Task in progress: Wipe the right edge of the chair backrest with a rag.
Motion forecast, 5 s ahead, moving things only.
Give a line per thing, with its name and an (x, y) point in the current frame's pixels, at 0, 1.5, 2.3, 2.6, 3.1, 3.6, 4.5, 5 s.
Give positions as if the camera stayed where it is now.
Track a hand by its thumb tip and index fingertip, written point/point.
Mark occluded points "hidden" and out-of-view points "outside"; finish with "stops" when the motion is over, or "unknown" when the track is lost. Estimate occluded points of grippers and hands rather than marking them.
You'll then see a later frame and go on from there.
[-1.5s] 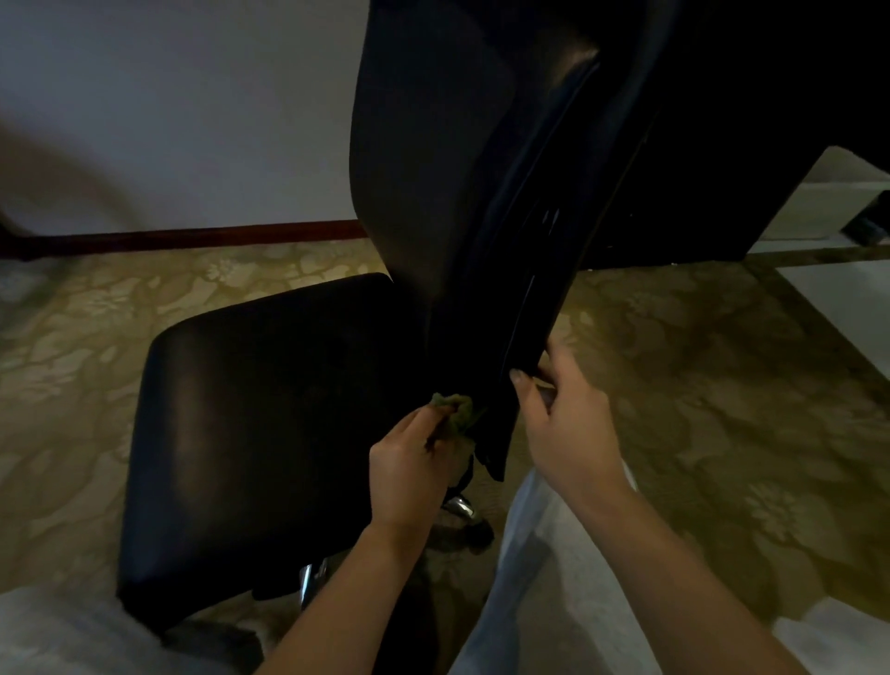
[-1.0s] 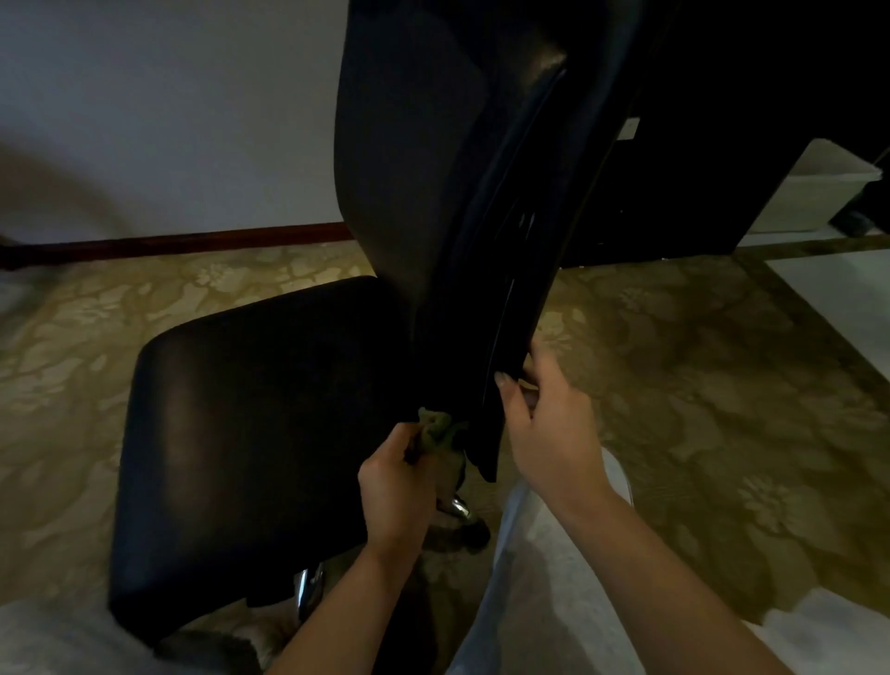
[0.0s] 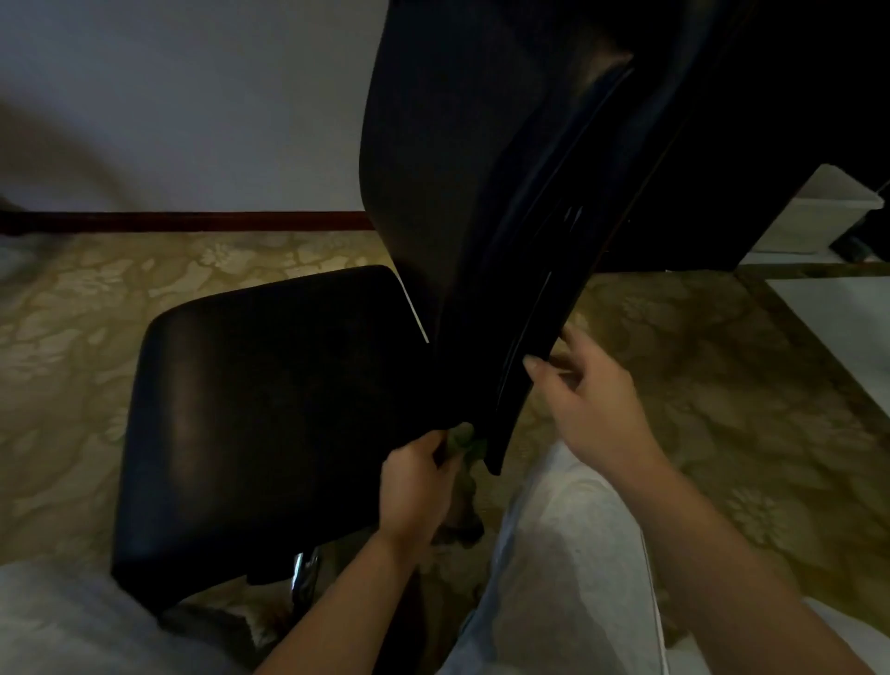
green rag: (463, 445) (561, 236) (563, 214) (563, 253) (566, 249) (570, 205) (565, 254) (567, 248)
left hand: (459, 452)/(460, 437) (553, 253)/(552, 234) (553, 239)/(551, 216) (564, 270)/(555, 255) (554, 262)/(551, 237) (557, 226)/(549, 194) (546, 267)/(552, 239) (554, 263)/(554, 232)
right hand: (528, 357)/(531, 316) (615, 210)/(601, 166) (619, 209)/(606, 163) (614, 215)/(611, 165) (581, 290)/(588, 228) stops

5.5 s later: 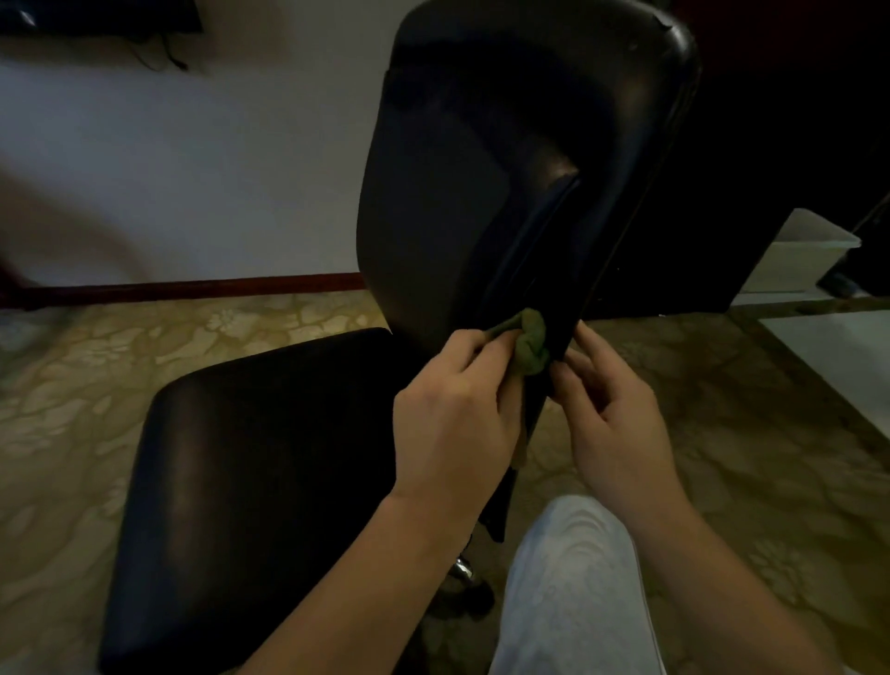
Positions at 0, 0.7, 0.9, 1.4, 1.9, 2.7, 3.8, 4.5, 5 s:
green rag: (530, 344) (523, 350) (532, 365) (527, 356) (512, 378) (521, 396) (485, 427) (498, 420) (477, 440)
left hand: (515, 360)/(513, 335) (510, 370)/(507, 338) (530, 385)/(523, 360) (518, 372)/(515, 349) (499, 393)/(498, 369) (513, 409)/(509, 383) (480, 443)/(478, 414) (490, 434)/(487, 406) (473, 455)/(473, 429)
right hand: (556, 365)/(563, 307) (558, 366)/(565, 304) (557, 367)/(565, 306) (564, 359)/(566, 304) (549, 398)/(558, 343) (550, 399)/(553, 343) (545, 406)/(553, 348) (530, 423)/(531, 377) (534, 425)/(533, 379)

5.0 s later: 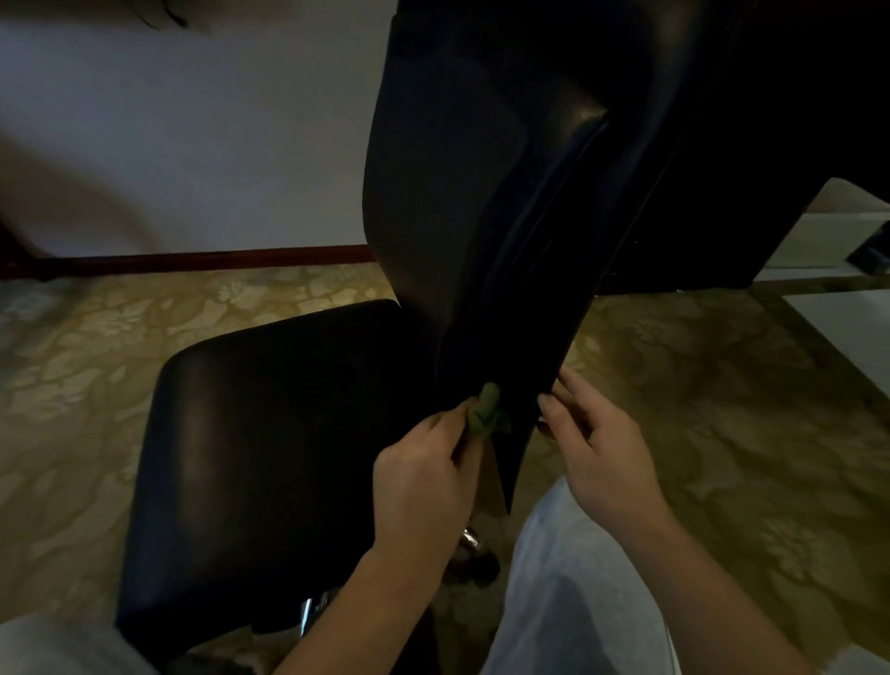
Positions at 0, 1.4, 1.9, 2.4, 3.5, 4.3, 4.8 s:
green rag: (485, 412) (486, 435) (491, 459) (507, 435) (479, 455) (485, 482) (457, 487)
left hand: (480, 427)/(481, 401) (481, 458)/(483, 434) (480, 468)/(485, 469) (510, 448)/(511, 448) (474, 477)/(478, 465) (481, 483)/(486, 479) (439, 498)/(453, 477)
right hand: (546, 398)/(546, 350) (542, 421)/(538, 378) (539, 416)/(535, 378) (540, 416)/(538, 376) (530, 443)/(526, 408) (526, 447)/(525, 410) (508, 494)/(506, 502)

